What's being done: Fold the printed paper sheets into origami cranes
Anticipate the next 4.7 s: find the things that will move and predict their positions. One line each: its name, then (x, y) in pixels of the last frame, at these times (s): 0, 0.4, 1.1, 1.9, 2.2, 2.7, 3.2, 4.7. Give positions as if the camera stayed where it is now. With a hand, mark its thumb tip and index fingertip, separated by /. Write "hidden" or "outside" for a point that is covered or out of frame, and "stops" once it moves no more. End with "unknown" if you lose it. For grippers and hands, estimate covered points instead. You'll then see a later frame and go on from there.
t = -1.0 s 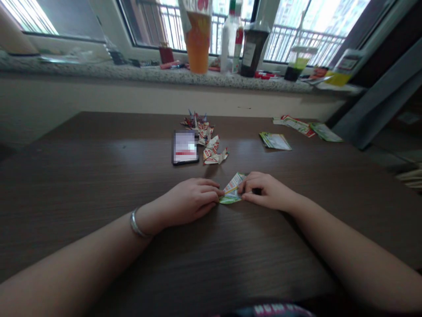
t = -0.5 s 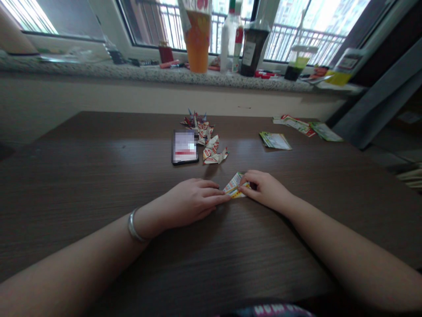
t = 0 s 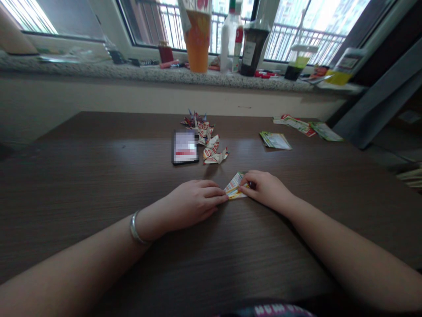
left hand: (217, 208)/(230, 200) (217, 209)/(230, 200) (218, 213)/(232, 199) (221, 216)/(232, 199) (223, 217)/(231, 200) (223, 207)/(228, 199) (218, 204)/(226, 200) (214, 201)/(230, 198)
right hand: (240, 188)/(243, 189) (243, 185)/(246, 187) (245, 185)/(247, 187) (237, 189)/(239, 190) (236, 188)/(238, 189) (235, 187)/(238, 188) (235, 187)/(238, 187) (231, 194)/(236, 196)

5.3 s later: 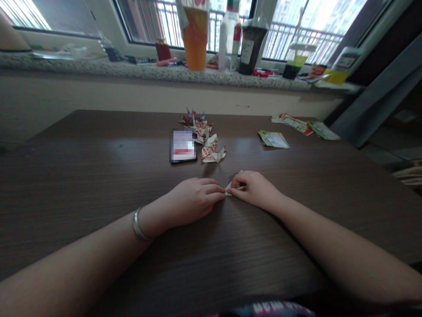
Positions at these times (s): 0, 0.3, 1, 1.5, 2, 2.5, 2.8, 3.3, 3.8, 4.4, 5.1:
folded printed paper sheet: (229, 187) (229, 187) (230, 187) (231, 187) (233, 183) (231, 181) (229, 183) (227, 183) (226, 182) (224, 179) (223, 176)
left hand: (215, 202)/(226, 199) (215, 202)/(224, 198) (209, 199)/(227, 199) (209, 201)/(223, 202) (216, 203)/(224, 201) (219, 209)/(226, 206) (224, 208)/(225, 209) (222, 200)/(230, 189) (224, 203)/(229, 189) (223, 200)/(228, 182) (223, 197)/(225, 179)
right hand: (229, 190)/(233, 192) (228, 190)/(233, 191) (229, 192)/(234, 191) (230, 193)/(235, 191) (236, 186)/(238, 183) (236, 181)/(245, 183) (232, 181)/(236, 181) (232, 179)/(231, 177) (233, 180)/(234, 180) (231, 180)/(231, 180) (230, 197)/(221, 198)

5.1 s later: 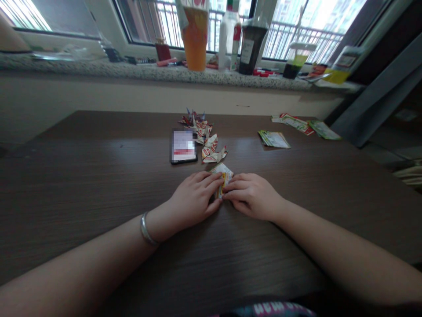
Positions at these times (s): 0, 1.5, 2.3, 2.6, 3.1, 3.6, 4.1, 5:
folded printed paper sheet: (224, 178) (223, 181) (224, 182) (224, 183) (223, 184) (224, 188) stops
left hand: (223, 198)/(226, 181) (222, 202)/(225, 183) (222, 205)/(226, 183) (222, 205)/(226, 183) (220, 204)/(225, 179) (217, 205)/(221, 176) (217, 205)/(221, 178) (214, 193)/(217, 167)
right hand: (230, 199)/(222, 200) (231, 186)/(235, 181) (235, 176)/(240, 173) (237, 174)/(241, 175) (228, 187)/(224, 177) (231, 187)/(226, 176) (239, 176)/(235, 181) (233, 199)/(224, 184)

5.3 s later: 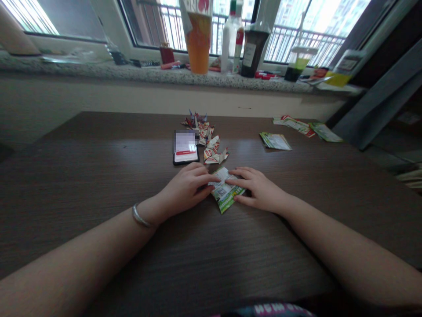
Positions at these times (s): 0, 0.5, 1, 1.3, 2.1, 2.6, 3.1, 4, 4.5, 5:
left hand: (214, 187)/(220, 183) (215, 199)/(225, 198) (219, 206)/(221, 198) (220, 202)/(218, 198) (217, 189)/(213, 196) (216, 190)/(210, 192) (214, 189)/(208, 191) (220, 193)/(223, 195) (221, 197)/(224, 197) (220, 199)/(227, 197)
right hand: (235, 198)/(225, 182) (234, 201)/(228, 190) (236, 195)/(236, 195) (235, 193)/(235, 194) (232, 193)/(228, 188) (231, 195)/(228, 194) (232, 195)/(229, 193) (234, 194)/(232, 195) (242, 194)/(240, 195) (244, 193)/(242, 196)

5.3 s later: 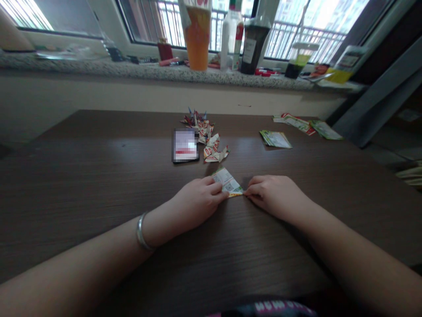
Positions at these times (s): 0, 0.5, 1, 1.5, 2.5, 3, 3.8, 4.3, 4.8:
left hand: (219, 201)/(227, 198) (218, 201)/(227, 198) (219, 201)/(232, 197) (219, 202)/(230, 199) (222, 206)/(230, 197) (223, 203)/(231, 196) (210, 204)/(219, 203) (205, 205)/(210, 211) (212, 204)/(221, 200)
right hand: (249, 193)/(246, 197) (246, 193)/(239, 192) (241, 199)/(237, 199) (247, 197)/(246, 201) (242, 200)/(237, 199) (240, 197)/(238, 198) (243, 197)/(240, 197) stops

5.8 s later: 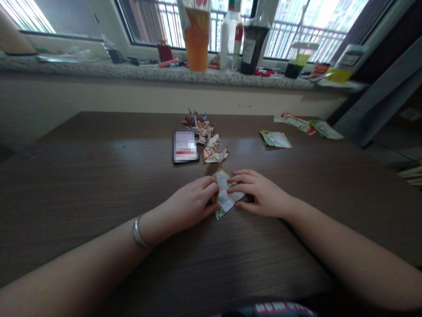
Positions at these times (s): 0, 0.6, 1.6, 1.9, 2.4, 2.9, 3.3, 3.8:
folded printed paper sheet: (225, 193) (227, 190) (238, 185) stops
left hand: (221, 204)/(222, 194) (220, 197)/(220, 198) (220, 219)/(234, 190) (220, 220)/(236, 193) (219, 222)/(237, 197) (220, 215)/(235, 199) (221, 213)/(234, 199) (222, 211)/(234, 199)
right hand: (237, 205)/(228, 194) (242, 202)/(237, 203) (244, 186)/(246, 187) (244, 185)/(246, 186) (245, 185)/(249, 187) (245, 185)/(244, 183) (238, 190)/(242, 190) (237, 189)/(242, 189)

